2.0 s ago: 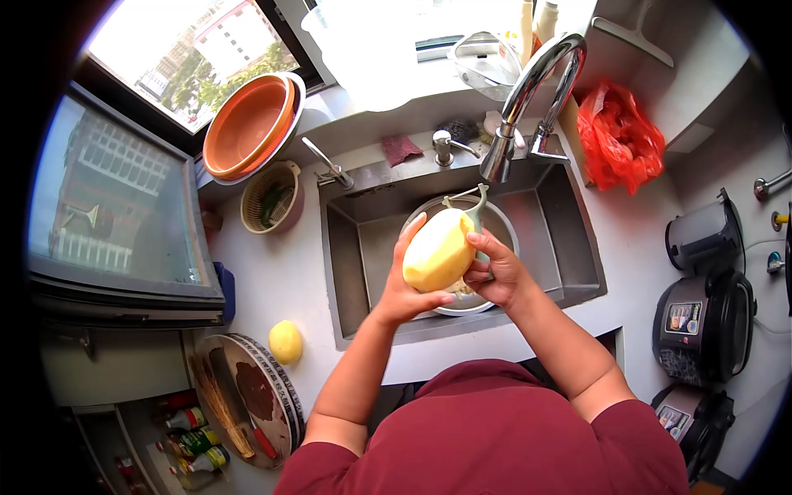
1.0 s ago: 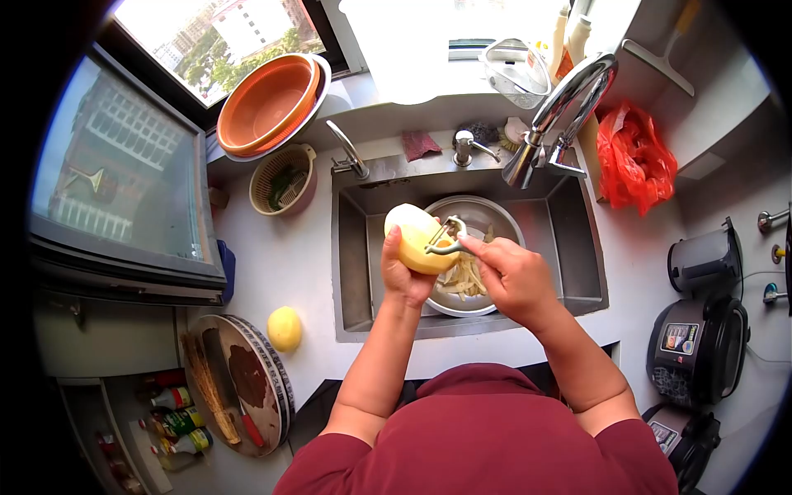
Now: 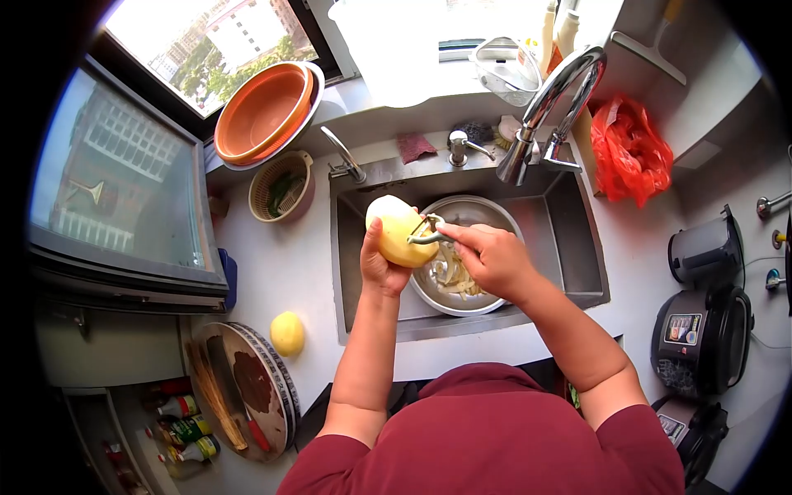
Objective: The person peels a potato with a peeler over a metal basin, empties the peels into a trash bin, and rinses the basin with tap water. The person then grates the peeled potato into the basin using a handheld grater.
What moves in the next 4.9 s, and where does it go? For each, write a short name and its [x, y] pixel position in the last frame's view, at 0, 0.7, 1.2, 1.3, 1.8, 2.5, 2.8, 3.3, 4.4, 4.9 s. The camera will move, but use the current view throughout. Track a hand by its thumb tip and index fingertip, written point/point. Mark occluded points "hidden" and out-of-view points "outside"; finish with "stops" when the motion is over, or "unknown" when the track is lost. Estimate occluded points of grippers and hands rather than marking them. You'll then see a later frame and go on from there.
large peeled potato: [401, 231] [396, 230] [409, 250] [422, 251] [456, 268] [442, 280] [441, 287] [424, 280] [428, 266] [431, 277]
pale green peeler: [436, 236] [473, 241] [478, 233] [467, 232] [486, 220] [475, 263] [470, 262] [473, 234] [451, 244] [458, 244]
left hand: [374, 219]/[397, 206] [362, 219]/[383, 211] [375, 241]/[400, 230] [385, 239]/[415, 232] [461, 302]/[463, 251] [448, 309]/[449, 264] [446, 316]/[452, 272] [424, 308]/[427, 257] [434, 284]/[430, 251] [434, 289]/[436, 259]
right hand: [461, 247]/[444, 229] [478, 251]/[474, 230] [473, 259]/[480, 230] [456, 265]/[466, 222] [469, 261]/[469, 221] [503, 266]/[474, 257] [498, 259]/[469, 260] [496, 235]/[472, 230] [483, 241]/[454, 238] [480, 244]/[457, 240]

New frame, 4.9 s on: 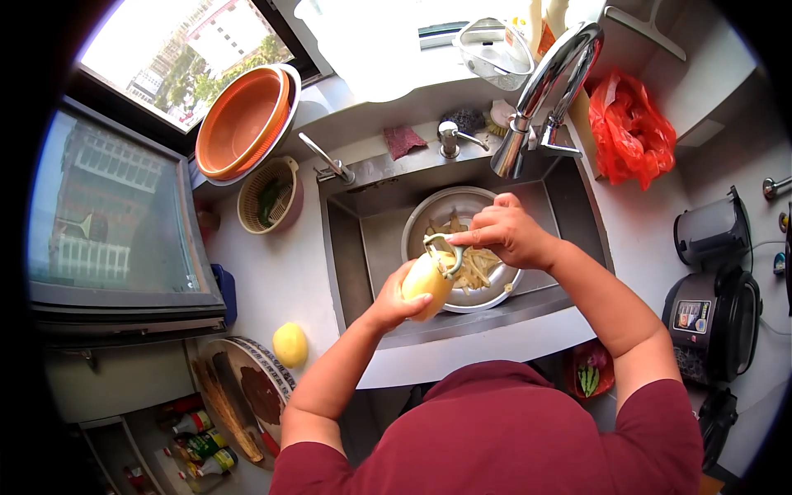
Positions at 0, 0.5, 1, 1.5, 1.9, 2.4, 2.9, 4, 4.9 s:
large peeled potato: [428, 285] [395, 290] [421, 288] [424, 298] [336, 327] [319, 345] stops
pale green peeler: [454, 249] [469, 228] [470, 244] [465, 247] [474, 260] [478, 250] [422, 207] [364, 163] [364, 163]
round metal basin: [463, 249] [463, 249] [463, 249] [463, 249] [463, 249] [463, 249] [463, 249] [462, 249] [426, 242]
left hand: [431, 298]/[432, 263] [358, 292]/[421, 270] [391, 264]/[439, 261] [407, 287]/[437, 272] [328, 328]/[323, 319] [315, 345]/[294, 340] [324, 359]/[294, 354] [413, 282]/[402, 273] [402, 301]/[407, 290]
right hand: [478, 246]/[452, 246] [489, 228]/[470, 224] [499, 245]/[475, 234] [493, 245]/[470, 250] [496, 261]/[477, 248] [498, 264]/[490, 247] [428, 216]/[420, 208] [513, 249]/[512, 246] [492, 251]/[489, 239]

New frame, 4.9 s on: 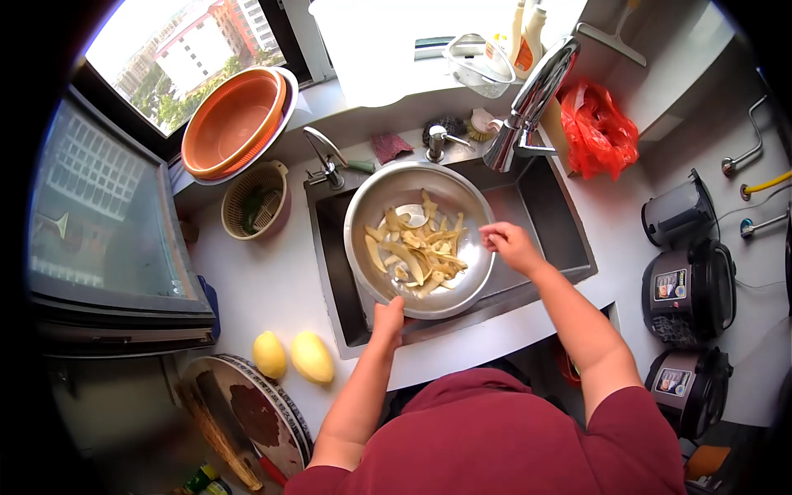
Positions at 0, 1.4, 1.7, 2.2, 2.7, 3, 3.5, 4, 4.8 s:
round metal basin: [420, 240] [575, 292] [596, 300] [557, 279] [506, 255] [496, 254] [501, 255] [509, 246] [513, 252]
large bunch of potato peels: [417, 249] [568, 323] [590, 323] [564, 286] [621, 312] [591, 338] [581, 343] stops
small bunch of potato peels: hidden hidden hidden [552, 300] [552, 300] [552, 300] [552, 300] [531, 287] [486, 295]
left hand: [402, 298]/[404, 289] [552, 351]/[549, 339] [578, 356]/[575, 347] [544, 343]/[541, 334] [496, 314]/[492, 305] [474, 308]/[473, 301] [479, 311]/[478, 305] [497, 316]/[494, 303] [506, 312]/[506, 306]
right hand: [486, 241]/[481, 231] [579, 348]/[569, 308] [603, 325]/[594, 312] [569, 285]/[566, 272] [619, 310]/[629, 291] [584, 348]/[598, 329] [599, 336]/[601, 339] [526, 260]/[543, 239] [488, 311]/[478, 288]

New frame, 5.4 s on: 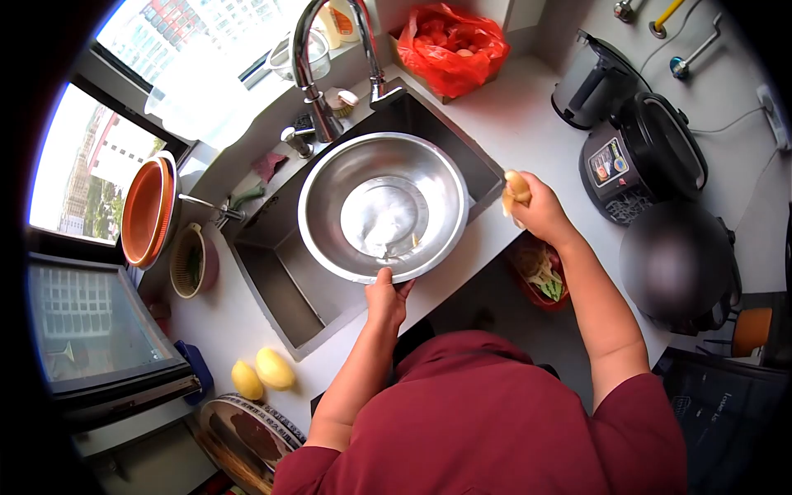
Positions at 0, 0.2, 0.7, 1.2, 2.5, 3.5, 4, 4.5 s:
round metal basin: [384, 208] [388, 208] [401, 212] [349, 203] [328, 244] [350, 214] [357, 209] [357, 209]
small bunch of potato peels: [515, 193] [547, 232] hidden hidden hidden hidden hidden hidden
chrome faucet spray head: [323, 118] [323, 118] [323, 118] [323, 118] [323, 118] [323, 118] [323, 118] [304, 123]
left hand: [388, 267]/[391, 262] [383, 269]/[387, 263] [392, 273]/[398, 270] [359, 267]/[366, 262] [315, 314]/[318, 307] [352, 255]/[359, 256] [332, 253]/[316, 252] [337, 154]/[343, 153]
right hand: [508, 200]/[508, 181] [540, 237]/[548, 225] [484, 229]/[481, 225] [415, 237]/[408, 243] [552, 263]/[550, 259] [391, 122]/[388, 101] [349, 165]/[338, 162] [307, 116]/[308, 104]

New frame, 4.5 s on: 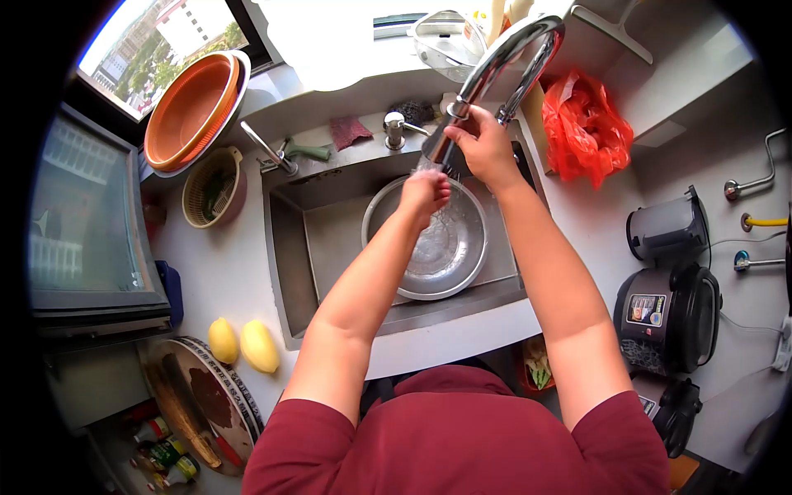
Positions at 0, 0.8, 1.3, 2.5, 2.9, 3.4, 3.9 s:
pale green peeler: [308, 151] [308, 151] [308, 151] [308, 151] [297, 150] [287, 240] [315, 266]
round metal basin: [424, 238] [425, 237] [425, 240] [431, 243] [469, 237] [419, 230] [367, 237]
chrome faucet spray head: [443, 139] [407, 175] [465, 161] stops
left hand: [437, 174]/[443, 177] [381, 269]/[383, 266] [397, 266]/[401, 264] [318, 192]/[323, 166] [320, 151]/[316, 150] [296, 278]/[292, 260] [329, 304]/[307, 282]
right hand: [446, 130]/[452, 116] [416, 175]/[427, 160] [510, 161]/[509, 160] [502, 244]/[507, 217] [501, 276]/[549, 237] [477, 247]/[484, 219] [419, 252]/[420, 259]

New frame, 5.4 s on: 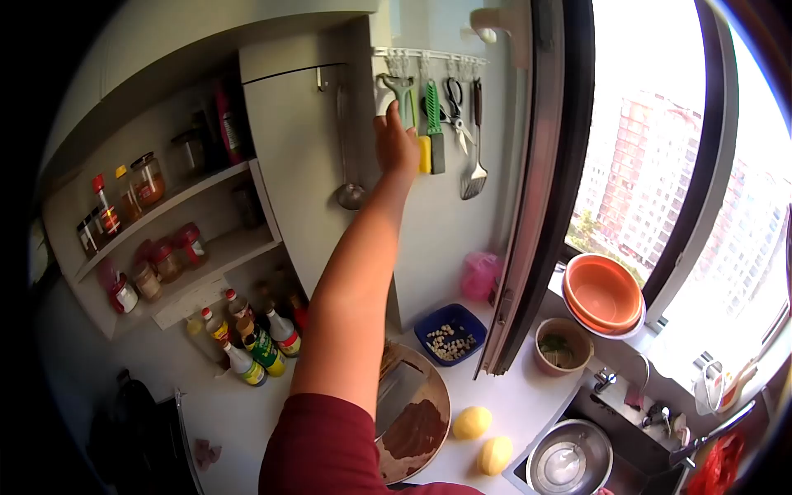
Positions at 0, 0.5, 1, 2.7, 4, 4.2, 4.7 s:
white handheld grater: hidden hidden hidden hidden outside outside [581, 482]

